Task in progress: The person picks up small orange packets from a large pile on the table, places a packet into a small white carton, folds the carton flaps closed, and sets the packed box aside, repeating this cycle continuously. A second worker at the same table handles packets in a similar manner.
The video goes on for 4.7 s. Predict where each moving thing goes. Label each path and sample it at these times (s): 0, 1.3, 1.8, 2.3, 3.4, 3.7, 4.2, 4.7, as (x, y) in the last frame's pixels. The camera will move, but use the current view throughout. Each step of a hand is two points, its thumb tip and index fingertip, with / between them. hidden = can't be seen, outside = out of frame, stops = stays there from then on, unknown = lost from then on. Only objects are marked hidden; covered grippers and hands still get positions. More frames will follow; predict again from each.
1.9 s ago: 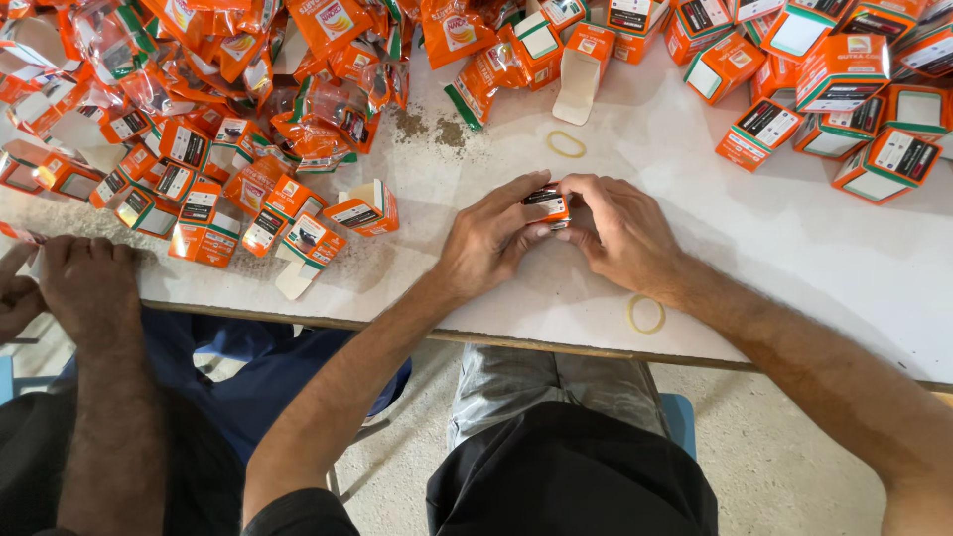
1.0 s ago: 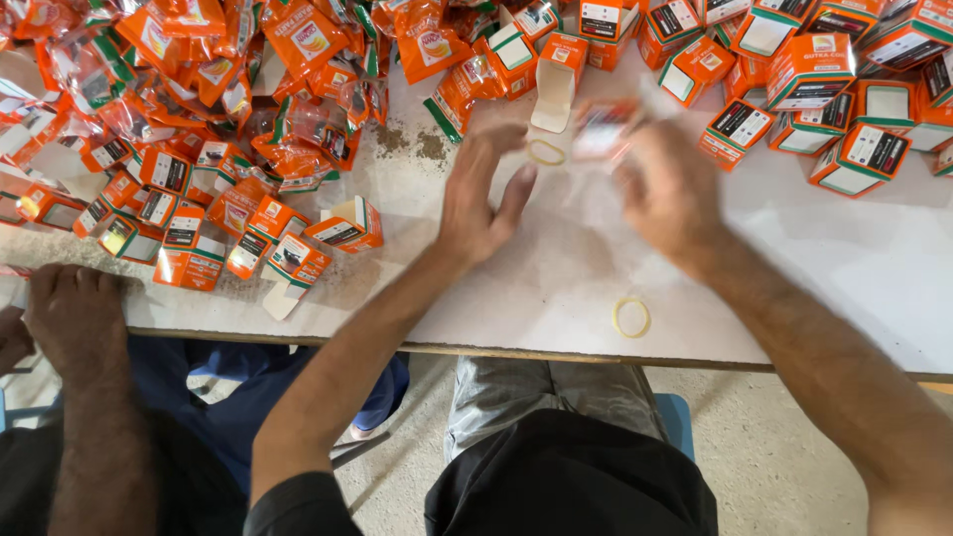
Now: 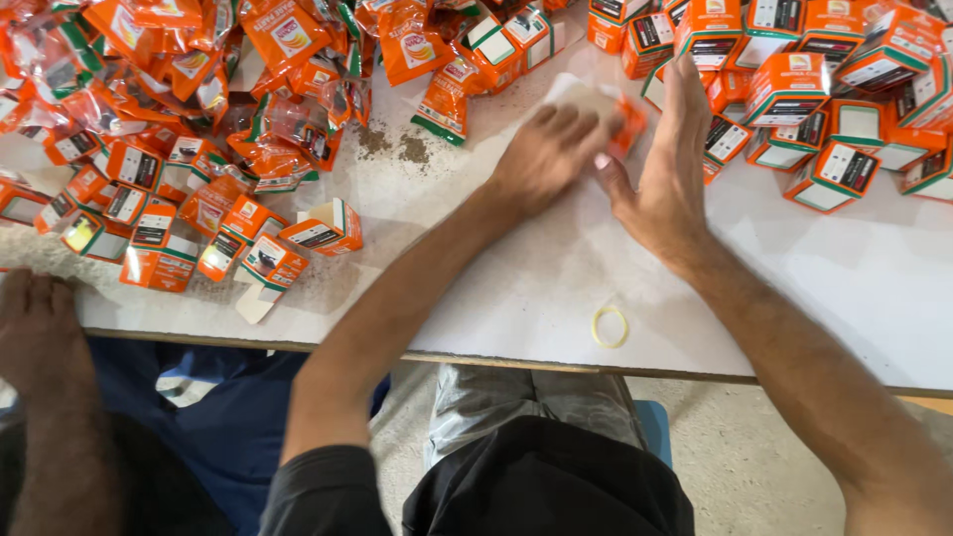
small orange carton: (614, 119) (547, 205) (542, 203) (537, 208) (548, 215) (641, 103) (682, 102) (682, 102)
small orange carton: (323, 229) (323, 229) (323, 229) (323, 229) (323, 229) (406, 223) (538, 213) (538, 207)
orange plastic packet: (445, 101) (538, 207) (541, 203) (530, 210) hidden hidden hidden hidden
orange plastic packet: hidden hidden hidden hidden hidden (341, 99) (341, 99) (385, 88)
left hand: (586, 157)/(614, 115) (546, 235)/(545, 195) (533, 201)/(509, 168) (505, 196)/(536, 194) (538, 256)/(545, 232) (390, 240)/(349, 200) (529, 231)/(522, 213) (376, 134)/(379, 104)
right hand: (604, 157)/(683, 81) (536, 245)/(555, 206) (539, 249)/(549, 190) (552, 248)/(542, 204) (556, 245)/(557, 223) (633, 163)/(662, 109) (538, 254)/(535, 178) (540, 248)/(547, 196)

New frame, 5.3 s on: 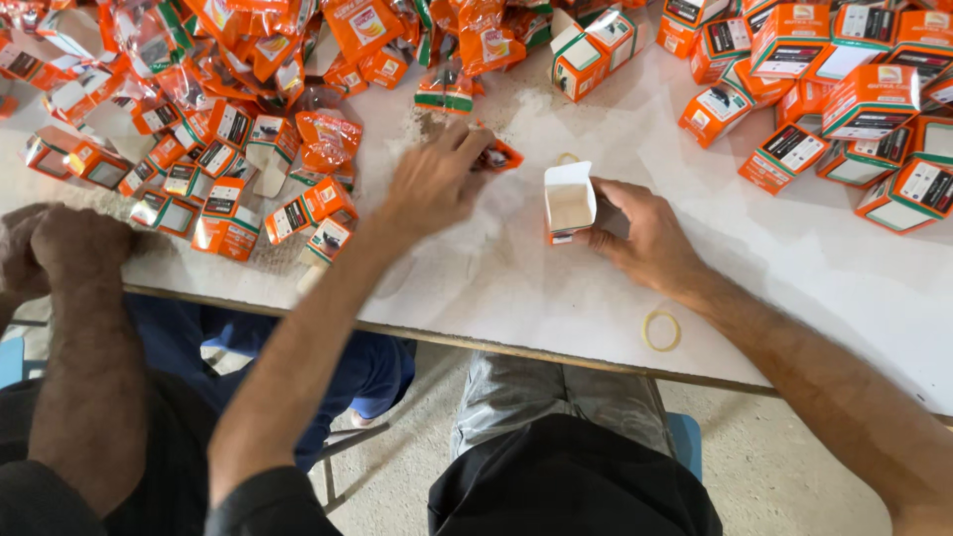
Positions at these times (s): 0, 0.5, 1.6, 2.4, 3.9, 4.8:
small orange carton: (569, 204) (576, 203) (564, 209) (568, 212) (624, 60) (624, 60)
small orange carton: (576, 63) (576, 63) (576, 63) (576, 63) (590, 184) (541, 202)
orange plastic packet: (493, 153) (583, 206) (561, 207) hidden hidden hidden
orange plastic packet: (444, 88) (444, 88) (444, 88) (444, 88) (452, 86) (539, 224)
left hand: (480, 181)/(483, 146) (579, 239)/(587, 195) (548, 187)/(557, 194) (561, 234)/(559, 217) (444, 105)/(442, 72) (518, 240)/(515, 232)
right hand: (573, 241)/(585, 178) (579, 242)/(583, 184) (569, 242)/(572, 207) (570, 249)/(585, 168) (581, 215)/(611, 163) (544, 252)/(547, 198)

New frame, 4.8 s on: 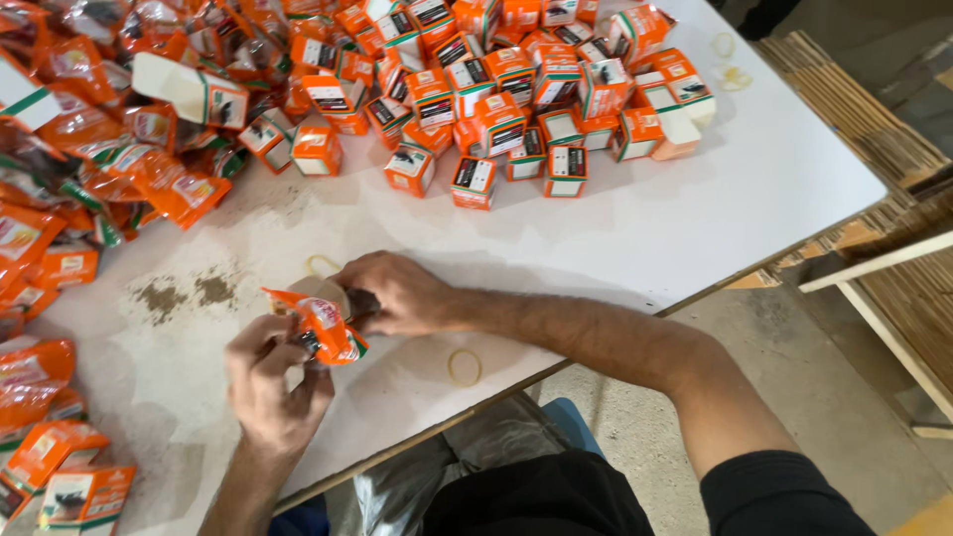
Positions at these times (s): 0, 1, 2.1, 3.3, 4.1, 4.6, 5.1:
small orange carton: (328, 296) (322, 306) (327, 300) (340, 311) (353, 307) (339, 313) (341, 311)
orange plastic packet: (320, 325) (332, 305) (328, 305) hidden hidden hidden hidden
left hand: (314, 348)/(299, 345) (324, 303)/(295, 287) (330, 285)/(323, 281) (343, 326)/(334, 295) (340, 339)/(347, 315) (337, 333)/(322, 317) (339, 341)/(337, 334)
right hand: (354, 339)/(329, 291) (345, 349)/(332, 293) (355, 336)/(333, 261) (370, 325)/(356, 290) (369, 320)/(343, 289) (367, 323)/(344, 288) (360, 342)/(327, 294)

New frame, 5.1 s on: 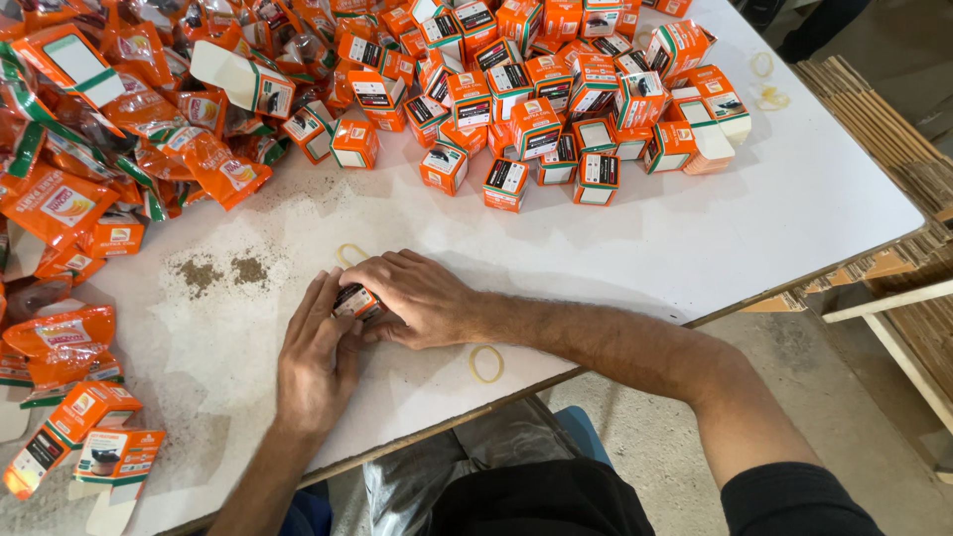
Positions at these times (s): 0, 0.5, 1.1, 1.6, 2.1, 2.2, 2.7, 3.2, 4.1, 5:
small orange carton: (357, 301) (511, 37) hidden hidden hidden hidden hidden hidden hidden hidden
small orange carton: (253, 83) (253, 83) (253, 83) (259, 86) (286, 162) (340, 218) (362, 261) (359, 262) (359, 285) (348, 287)
orange plastic packet: hidden hidden hidden hidden hidden hidden hidden (213, 219) (291, 312) (359, 289)
left hand: (353, 331)/(352, 322) (359, 332)/(342, 302) (340, 317)/(323, 290) (325, 148)/(268, 65) (323, 205)/(323, 172) (349, 271)/(357, 227) (199, 193)/(117, 155) (252, 250)/(199, 223) (286, 326)/(263, 296) (341, 290)/(302, 256)
right hand: (373, 333)/(345, 281) (427, 157)/(453, 85) (364, 330)/(324, 261) (366, 332)/(326, 274) (360, 299)/(370, 205) (362, 303)/(380, 194) (370, 302)/(365, 230) (364, 304)/(360, 231) (373, 324)/(361, 270) (375, 331)/(359, 268)

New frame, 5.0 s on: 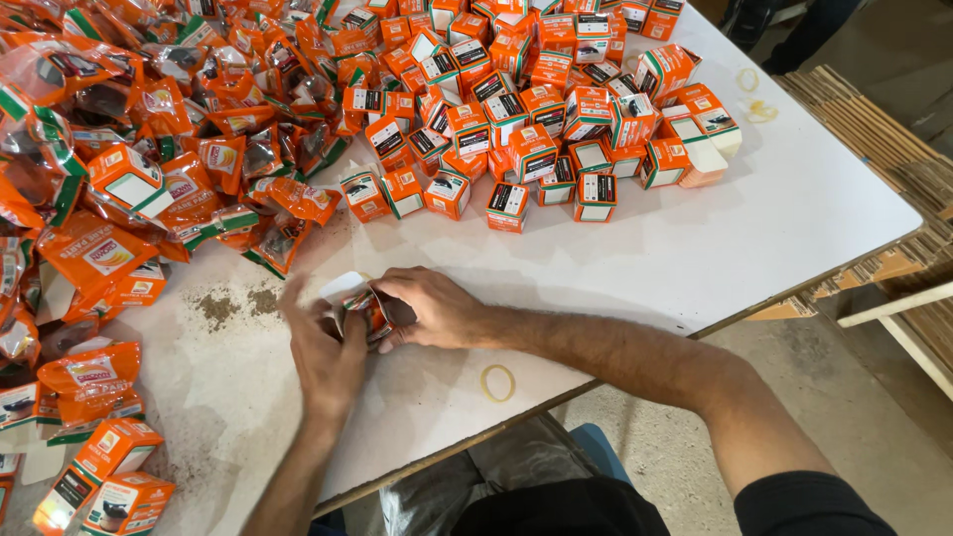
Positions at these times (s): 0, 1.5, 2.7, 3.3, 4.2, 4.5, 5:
small orange carton: (357, 310) (373, 322) hidden hidden hidden hidden hidden
small orange carton: hidden hidden (412, 128) (386, 277) (376, 287) (375, 288) (371, 299)
orange plastic packet: (280, 243) (280, 243) (280, 243) (294, 219) (368, 288) (373, 290) hidden
left hand: (351, 314)/(312, 283) (376, 335)/(375, 322) (408, 133)/(392, 134) (331, 242)/(311, 216) (369, 299)/(358, 282) (373, 295)/(358, 271) (356, 296)/(361, 299)
right hand: (385, 353)/(367, 292) (391, 342)/(386, 294) (418, 237)/(425, 168) (390, 312)/(381, 260) (383, 326)/(367, 279) (381, 323)/(373, 264) (391, 323)/(367, 297)

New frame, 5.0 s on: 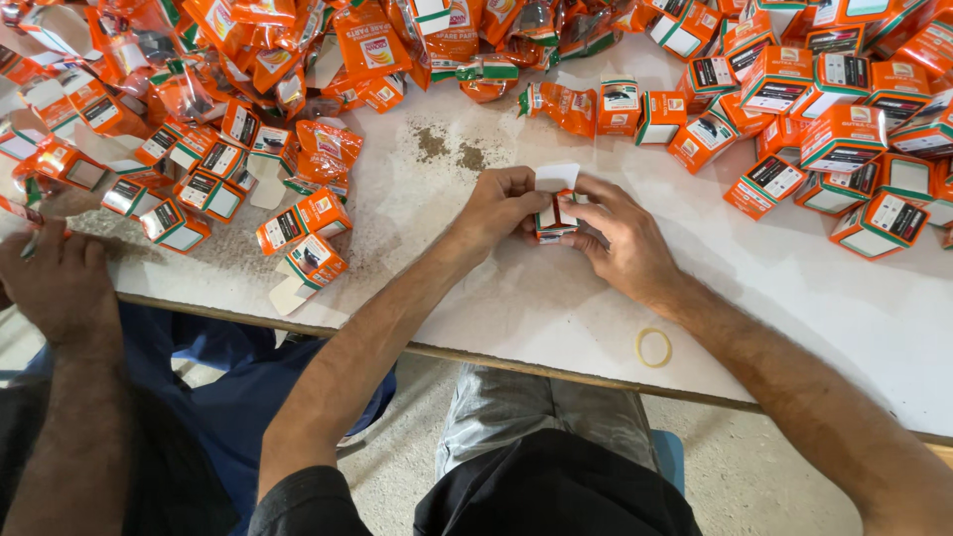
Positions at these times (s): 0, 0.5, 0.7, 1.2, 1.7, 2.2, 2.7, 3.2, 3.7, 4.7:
small orange carton: (618, 106) (618, 106) (618, 106) (618, 106) (618, 106) (670, 132) (605, 179) (598, 214) (576, 204) (563, 212)
small orange carton: (555, 210) (558, 213) (561, 220) (559, 218) (691, 88) (657, 63) stops
orange plastic packet: (561, 106) (561, 106) (561, 106) (561, 106) (561, 106) (561, 106) (571, 151) (588, 210) (584, 209) hidden
left hand: (546, 200)/(547, 205) (552, 235)/(555, 211) (539, 218)/(551, 202) (556, 238)/(556, 220) (564, 178)/(562, 139) (627, 190)/(663, 160) (554, 171)/(584, 113) (562, 232)/(588, 218) (563, 213)/(568, 200) (560, 200)/(560, 200)
right hand: (568, 241)/(565, 206) (563, 236)/(586, 192) (561, 237)/(582, 199) (558, 244)/(568, 199) (663, 136)/(686, 108) (628, 179)/(654, 143) (592, 218)/(611, 172) (572, 243)/(582, 202) (564, 249)/(578, 203) (568, 247)/(576, 208)

